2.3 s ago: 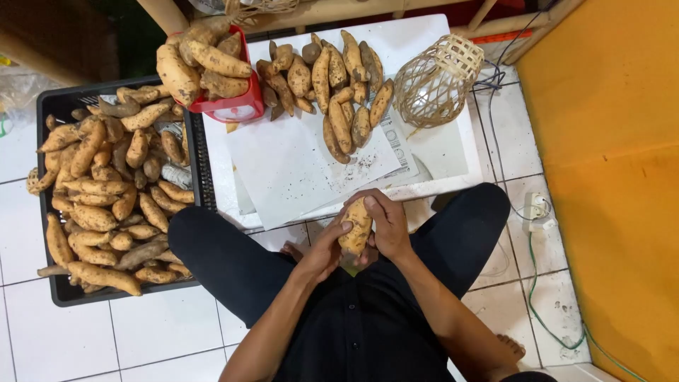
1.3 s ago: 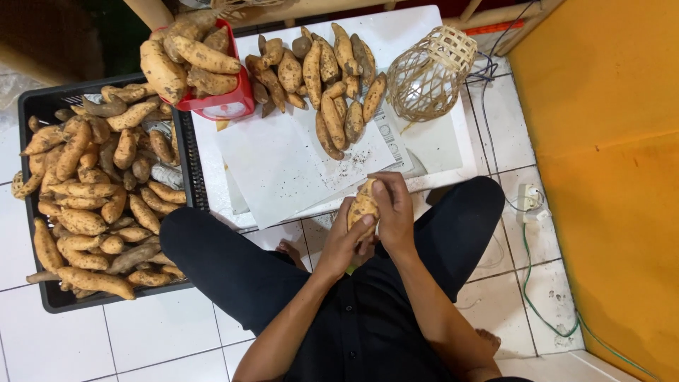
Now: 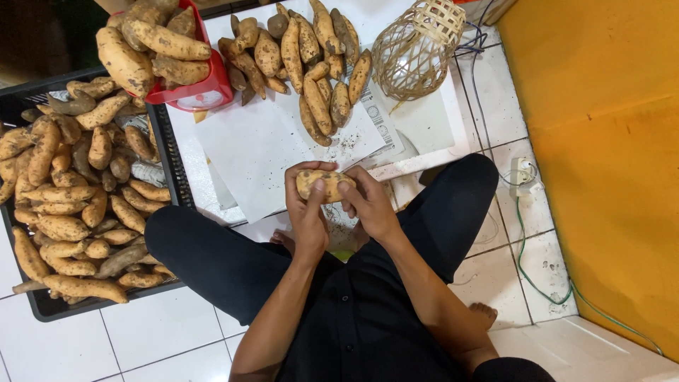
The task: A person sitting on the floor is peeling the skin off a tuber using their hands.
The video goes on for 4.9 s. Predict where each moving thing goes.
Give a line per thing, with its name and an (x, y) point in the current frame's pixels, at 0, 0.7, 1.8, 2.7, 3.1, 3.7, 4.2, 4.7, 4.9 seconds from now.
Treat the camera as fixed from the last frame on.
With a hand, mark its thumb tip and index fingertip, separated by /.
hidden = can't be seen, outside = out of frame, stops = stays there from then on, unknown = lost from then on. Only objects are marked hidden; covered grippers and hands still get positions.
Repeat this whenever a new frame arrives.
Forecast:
yellow-brown sweet potato with dirt patches: (325, 186) (340, 196) (356, 187) (354, 202) (348, 194) (346, 197) (333, 193) (342, 197) (348, 196)
left hand: (324, 177)/(318, 166) (319, 178)/(347, 176) (375, 194)/(369, 172) (370, 215)/(362, 198) (365, 201)/(356, 188) (344, 182)/(348, 185) (335, 181)/(336, 173) (324, 173)/(349, 172) (328, 171)/(351, 171)
right hand: (343, 182)/(339, 187) (360, 189)/(334, 192) (380, 190)/(375, 168) (375, 188)/(371, 187) (392, 164)/(385, 173) (364, 175)/(362, 182) (372, 166)/(373, 161) (385, 162)/(373, 153) (369, 178)/(360, 156)

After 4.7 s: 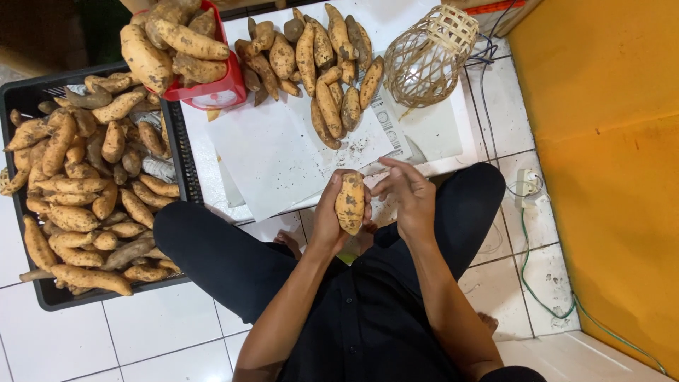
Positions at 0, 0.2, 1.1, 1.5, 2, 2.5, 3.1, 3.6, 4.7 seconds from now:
yellow-brown sweet potato with dirt patches: (350, 202) (356, 201) (353, 186) (363, 196) (360, 192) (362, 193) (364, 199) (374, 206) (378, 200)
left hand: (334, 177)/(358, 177) (338, 175)/(360, 176) (365, 185)/(358, 165) (343, 172)/(367, 164) (351, 177)/(371, 179) (374, 191)/(376, 174) (351, 176)/(375, 181) (362, 183)/(363, 183) (366, 194)/(387, 173)
right hand: (394, 169)/(382, 159) (379, 183)/(369, 162) (371, 201)/(347, 206) (383, 197)/(354, 205) (361, 207)/(354, 210) (374, 199)/(359, 204) (374, 208)/(360, 188) (393, 208)/(362, 198) (397, 200)/(365, 208)

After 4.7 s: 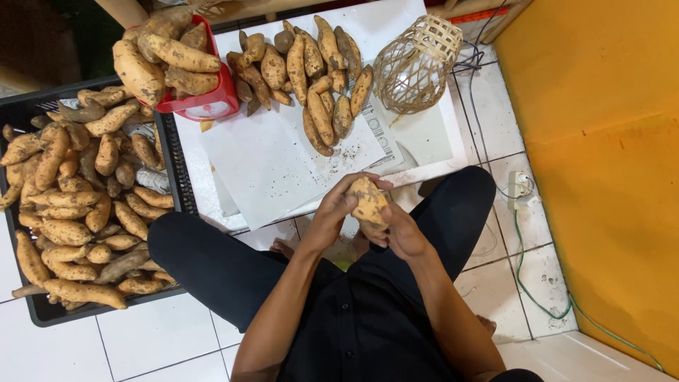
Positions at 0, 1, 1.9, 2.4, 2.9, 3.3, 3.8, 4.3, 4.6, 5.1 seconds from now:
yellow-brown sweet potato with dirt patches: (369, 203) (353, 197) (356, 188) (367, 193) (370, 200) (376, 203) (369, 199) (369, 199) (364, 204) (364, 207)
left hand: (356, 197)/(377, 176) (351, 184)/(354, 170) (365, 191)/(349, 174) (371, 213)/(361, 169) (391, 221)/(370, 172) (390, 224)/(376, 181) (377, 212)/(368, 174) (381, 215)/(368, 187) (350, 195)/(367, 184) (348, 188)/(378, 202)
right hand: (388, 202)/(357, 211) (381, 190)/(347, 204) (377, 187)/(372, 175) (358, 194)/(366, 175) (391, 185)/(375, 176) (401, 179)/(382, 186) (381, 178)/(377, 179) (392, 178)/(369, 165) (370, 183)/(357, 170) (380, 179)/(365, 180)

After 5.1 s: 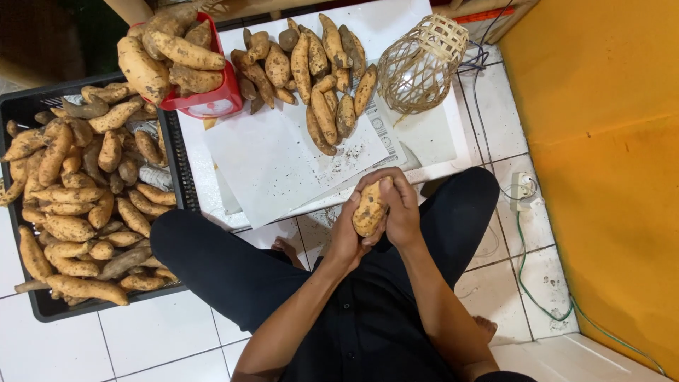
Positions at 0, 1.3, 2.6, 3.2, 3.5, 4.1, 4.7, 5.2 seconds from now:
left hand: (353, 190)/(383, 203) (351, 187)/(369, 182) (364, 201)/(363, 191) (364, 193)/(372, 189) (366, 198)/(373, 202) (376, 200)/(379, 195) (361, 196)/(367, 190) (355, 187)/(373, 189)
right hand: (385, 180)/(370, 182) (367, 202)/(372, 158) (387, 181)/(381, 178) (384, 181)/(381, 184) (405, 165)/(394, 189) (397, 169)/(390, 183) (391, 173)/(365, 168) (385, 181)/(371, 173)

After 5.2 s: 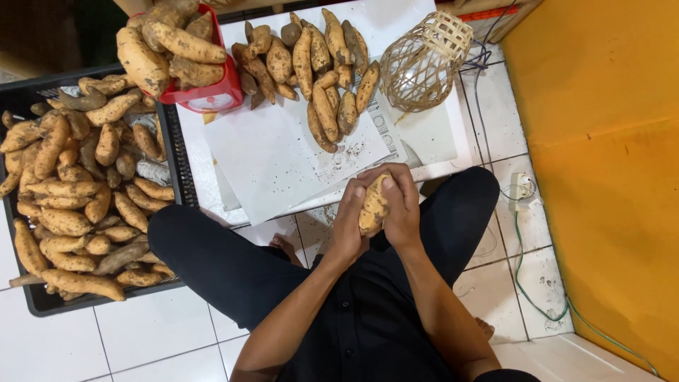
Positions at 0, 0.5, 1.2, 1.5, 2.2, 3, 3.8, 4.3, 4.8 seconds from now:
yellow-brown sweet potato with dirt patches: (373, 205) (367, 198) (372, 206) (376, 201) (374, 206) (378, 211) (384, 203) stops
left hand: (358, 184)/(376, 187) (355, 186)/(370, 173) (367, 192)/(379, 190) (392, 209)/(381, 187) (355, 189)/(380, 190) (362, 195)/(383, 183) (396, 217)/(389, 187) (394, 215)/(393, 183) (399, 229)/(388, 193)
right hand: (389, 179)/(374, 171) (359, 197)/(362, 153) (377, 175)/(367, 173) (373, 180)/(365, 182) (377, 198)/(366, 184) (396, 188)/(364, 180) (397, 165)/(373, 179) (394, 197)/(376, 170) (387, 198)/(377, 190)

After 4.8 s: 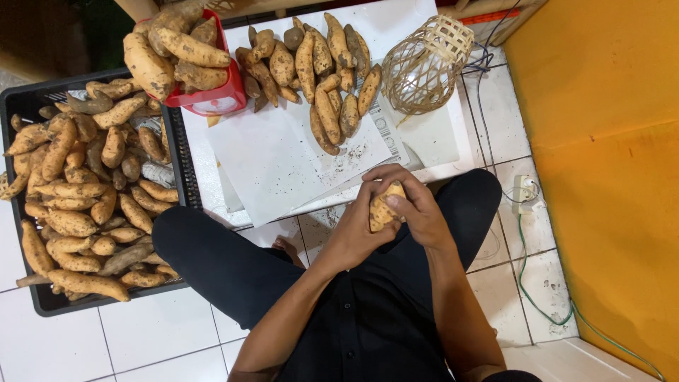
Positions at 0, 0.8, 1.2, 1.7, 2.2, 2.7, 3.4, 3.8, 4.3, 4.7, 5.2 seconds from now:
yellow-brown sweet potato with dirt patches: (386, 207) (382, 206) (385, 208) (367, 198) (374, 210) (347, 192) (350, 191) (358, 193) (362, 218) (366, 200) (361, 211)
left hand: (399, 229)/(388, 194) (394, 225)/(382, 189) (397, 227)/(386, 194) (355, 184)/(369, 175) (363, 192)/(380, 187) (320, 176)/(350, 170) (363, 192)/(362, 178) (335, 175)/(363, 174) (344, 176)/(359, 199) (380, 198)/(373, 185) (339, 170)/(372, 195)
right hand: (386, 199)/(376, 191) (373, 206)/(371, 189) (401, 162)/(375, 197) (355, 217)/(367, 156) (389, 184)/(372, 166) (351, 217)/(349, 199) (370, 191)/(361, 160) (361, 210)/(357, 183) (373, 223)/(349, 221) (369, 222)/(361, 199) (360, 240)/(355, 205)

